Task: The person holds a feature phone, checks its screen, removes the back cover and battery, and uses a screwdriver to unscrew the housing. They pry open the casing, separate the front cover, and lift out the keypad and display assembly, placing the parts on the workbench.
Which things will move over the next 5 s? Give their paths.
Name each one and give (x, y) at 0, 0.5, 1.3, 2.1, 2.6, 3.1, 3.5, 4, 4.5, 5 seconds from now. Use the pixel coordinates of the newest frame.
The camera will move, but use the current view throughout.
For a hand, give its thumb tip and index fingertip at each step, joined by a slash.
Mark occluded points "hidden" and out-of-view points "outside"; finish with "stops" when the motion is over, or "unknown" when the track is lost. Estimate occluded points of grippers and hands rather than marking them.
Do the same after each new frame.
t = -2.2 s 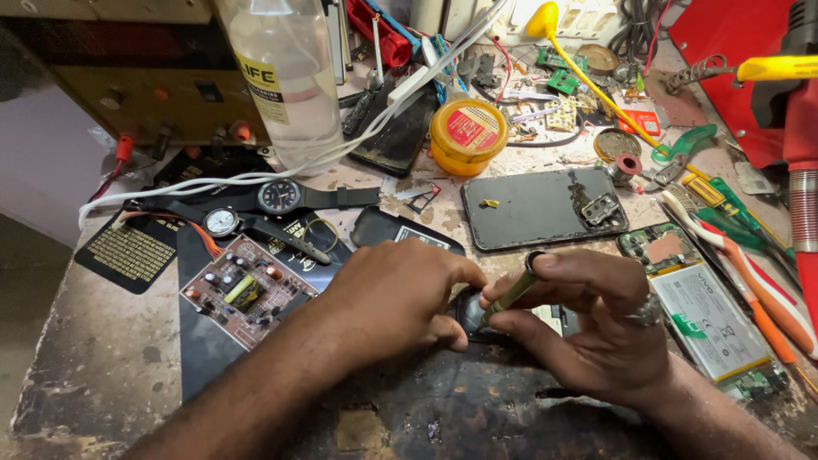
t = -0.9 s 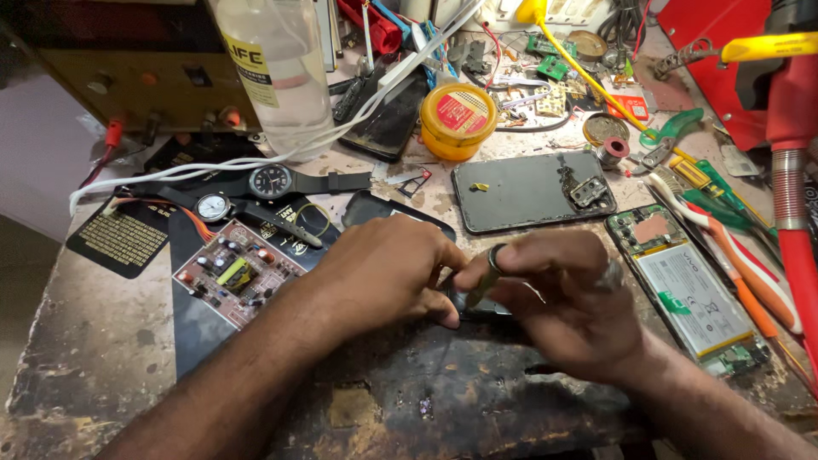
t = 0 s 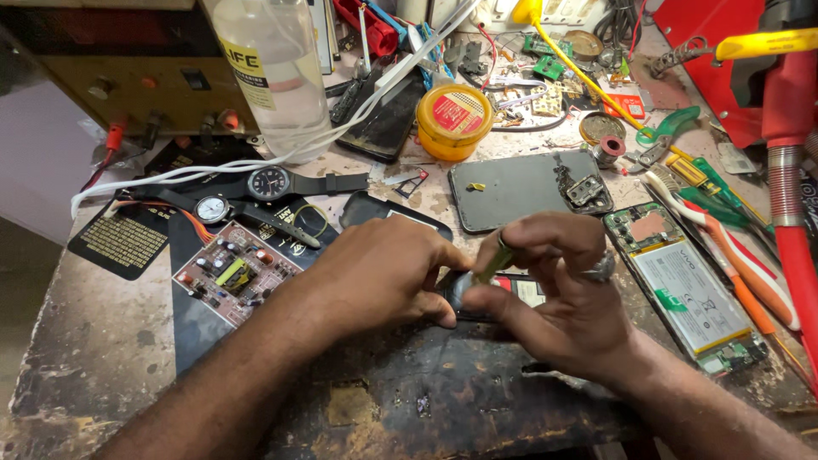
dark feature phone: (493, 299) (498, 298) (496, 298) (502, 296) (504, 296) (503, 297) (502, 296) (513, 285) (528, 273) (528, 276)
green precision screwdriver: (491, 262) (528, 255) (517, 276) (519, 273) (524, 274) (526, 270) (551, 253) (576, 295) (606, 243) (613, 251)
left hand: (453, 326)/(467, 273) (454, 328)/(471, 281) (455, 325)/(469, 279) (451, 324)/(468, 280) (450, 324)/(469, 278) (453, 324)/(471, 280) (452, 324)/(469, 280) (476, 304)/(484, 274) (456, 242)/(471, 226) (455, 233)/(459, 221)
right hand: (484, 302)/(515, 229) (530, 282)/(572, 209) (512, 318)/(554, 257) (518, 303)/(560, 234) (519, 307)/(563, 245) (513, 313)/(552, 243) (551, 275)/(596, 212) (565, 310)/(564, 273) (568, 255)/(558, 267) (577, 257)/(563, 259)

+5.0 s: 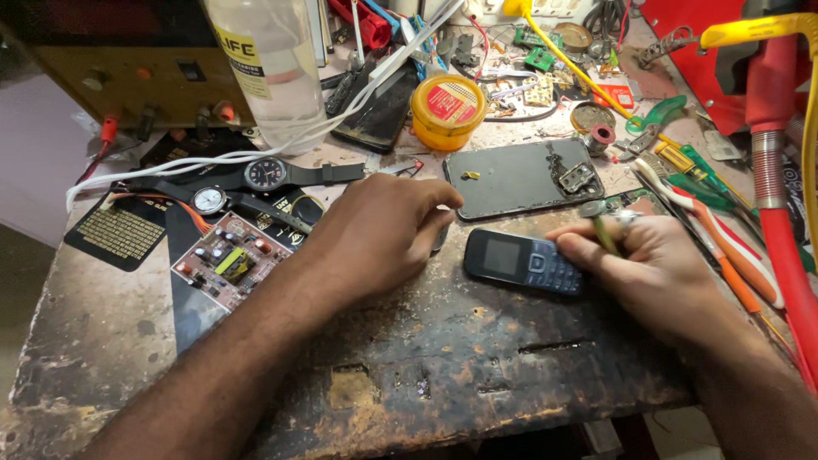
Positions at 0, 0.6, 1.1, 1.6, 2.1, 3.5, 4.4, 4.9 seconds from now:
dark feature phone: (523, 262) (512, 282) (486, 307) (486, 307) (486, 307) (488, 306) (528, 246) (526, 242)
green precision screwdriver: (605, 235) (611, 273) (555, 252) (503, 219) (486, 211) (525, 286) (582, 274) (573, 285)
left hand: (451, 218)/(455, 208) (475, 243)/(461, 228) (454, 244)/(446, 233) (406, 183)/(405, 173) (386, 157)/(383, 158) (409, 169)/(408, 161) (480, 224)/(501, 185) (496, 226)/(515, 180)
right hand: (570, 242)/(557, 245) (565, 283)/(555, 266) (532, 264)/(529, 250) (491, 231)/(494, 215) (486, 219)/(490, 206) (501, 352)/(492, 266) (544, 300)/(557, 234) (541, 305)/(538, 246)

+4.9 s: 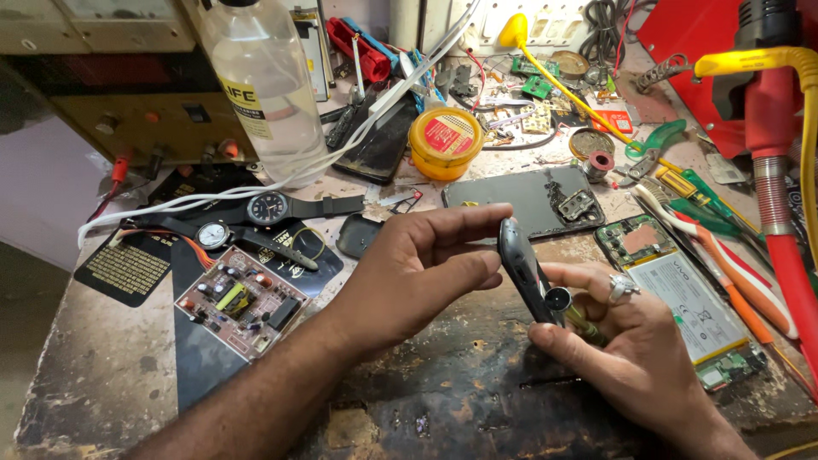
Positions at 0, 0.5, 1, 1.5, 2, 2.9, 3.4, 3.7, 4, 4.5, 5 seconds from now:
dark feature phone: (525, 273) (521, 282) (530, 277) (530, 277) (527, 283) (523, 303) (516, 308) (508, 309) (519, 288) (516, 300) (515, 289)
green precision screwdriver: (574, 317) (567, 309) (584, 306) (583, 302) (585, 314) (562, 321) (623, 381) (595, 380) (608, 391) (575, 401) (570, 405)
left hand: (491, 262)/(510, 213) (493, 288)/(517, 233) (514, 307)/(533, 237) (525, 327)/(525, 222) (519, 339)/(533, 221) (516, 359)/(519, 201) (522, 369)/(510, 198) (517, 368)/(510, 193) (523, 366)/(495, 193) (518, 359)/(503, 209) (520, 351)/(482, 209)
right hand: (542, 337)/(537, 277) (533, 340)/(541, 265) (543, 318)/(552, 255) (549, 325)/(557, 257) (554, 326)/(559, 279) (535, 354)/(558, 310) (536, 360)/(575, 360) (527, 356)/(555, 330) (544, 354)/(579, 331) (532, 357)/(562, 346) (527, 351)/(559, 340)

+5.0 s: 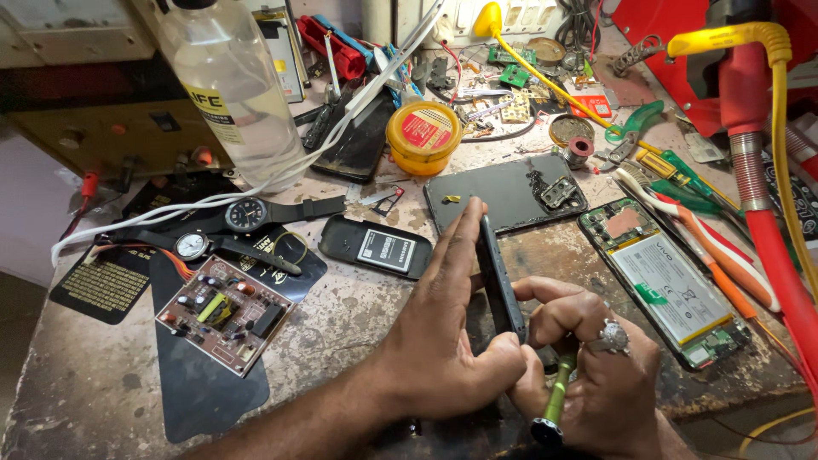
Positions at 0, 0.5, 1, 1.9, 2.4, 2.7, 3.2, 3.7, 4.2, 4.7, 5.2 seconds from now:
dark feature phone: (500, 281) (501, 283) (502, 283) (489, 296) (499, 285) (492, 285) (490, 294) (493, 293) (484, 300) (514, 291) (537, 340)
green precision screwdriver: (557, 394) (557, 391) (559, 397) (542, 409) (553, 402) (547, 399) (546, 406) (547, 406) (543, 413) (583, 391) (611, 379)
left hand: (507, 343)/(461, 202) (500, 338)/(477, 208) (501, 340)/(475, 213) (471, 278)/(469, 219) (499, 312)/(487, 198) (488, 305)/(483, 203) (479, 283)/(476, 216) (482, 289)/(479, 217) (462, 265)/(461, 231) (489, 279)/(515, 202) (529, 347)/(566, 293)
right hand: (513, 343)/(544, 330) (517, 343)/(544, 333) (520, 346)/(550, 337) (508, 364)/(533, 355) (518, 354)/(543, 343) (510, 356)/(537, 332) (510, 361)/(533, 339) (514, 362)/(536, 344) (511, 365)/(530, 350) (538, 347)/(566, 313) (559, 345)/(568, 300)

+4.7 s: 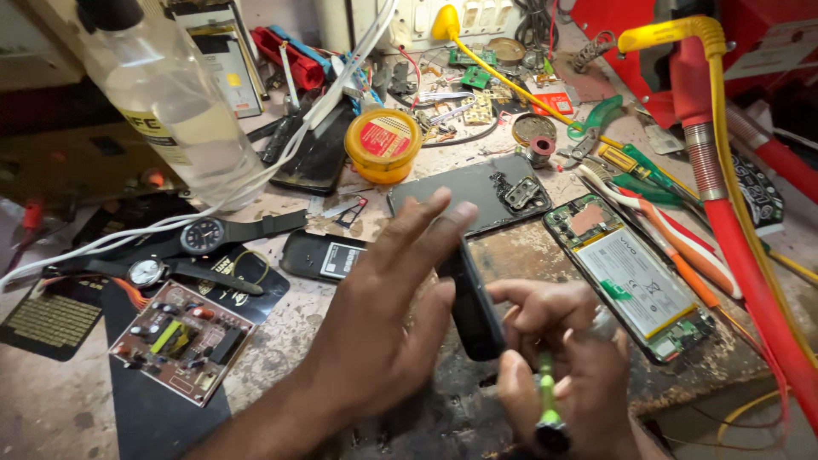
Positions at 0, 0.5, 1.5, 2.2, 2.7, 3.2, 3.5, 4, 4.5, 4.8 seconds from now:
dark feature phone: (472, 300) (499, 347) (485, 276) (466, 297) (469, 309) (461, 295) (451, 287) (442, 285) (446, 273) (448, 275)
green precision screwdriver: (547, 396) (576, 381) (553, 359) (536, 338) (519, 307) (500, 322) (519, 302) (508, 310) (508, 297) (513, 293)
left hand: (444, 290)/(462, 212) (486, 357)/(517, 301) (485, 343)/(499, 290) (476, 300)/(463, 257) (480, 292)/(469, 248) (454, 269)/(439, 228) (440, 257)/(414, 218) (441, 257)/(414, 213) (455, 306)/(426, 204) (457, 311)/(428, 204)
right hand: (503, 354)/(526, 318) (525, 350)/(531, 303) (510, 308)/(501, 248) (490, 331)/(489, 278) (495, 343)/(485, 290) (492, 349)/(482, 281) (483, 326)/(465, 270) (478, 330)/(469, 263) (477, 310)/(486, 242) (482, 312)/(490, 250)

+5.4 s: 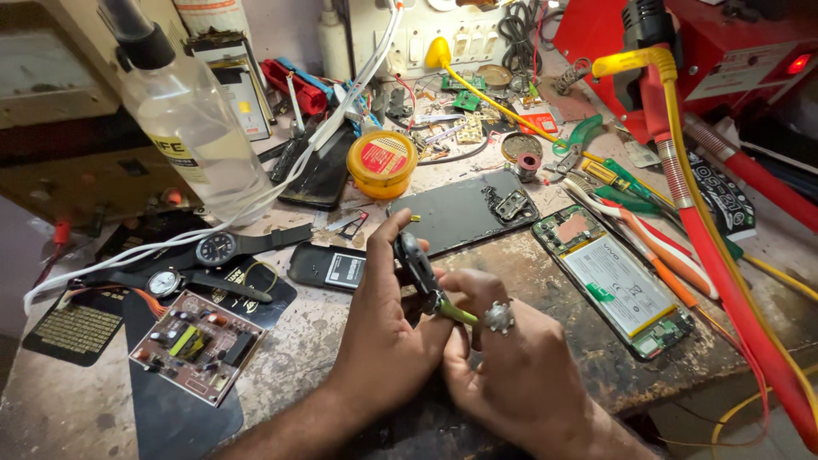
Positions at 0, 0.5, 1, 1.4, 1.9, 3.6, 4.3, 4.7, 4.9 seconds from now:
dark feature phone: (419, 272) (431, 282) (455, 304) (470, 324) stops
green precision screwdriver: (458, 313) (531, 255) (556, 185) (560, 183) (494, 271) (544, 254) (536, 237) (550, 184) (535, 163)
left hand: (452, 312)/(406, 216) (460, 300)/(418, 212) (478, 323)/(435, 246) (485, 325)/(456, 253) (460, 296)/(464, 285) unknown
right hand: (454, 331)/(455, 271) (515, 270)/(527, 267) (563, 209)/(562, 190) (552, 198)/(545, 188) (479, 282)/(471, 281) (516, 266)/(512, 263) (530, 262)/(515, 235) (556, 203)/(563, 174) (551, 184)/(550, 174)

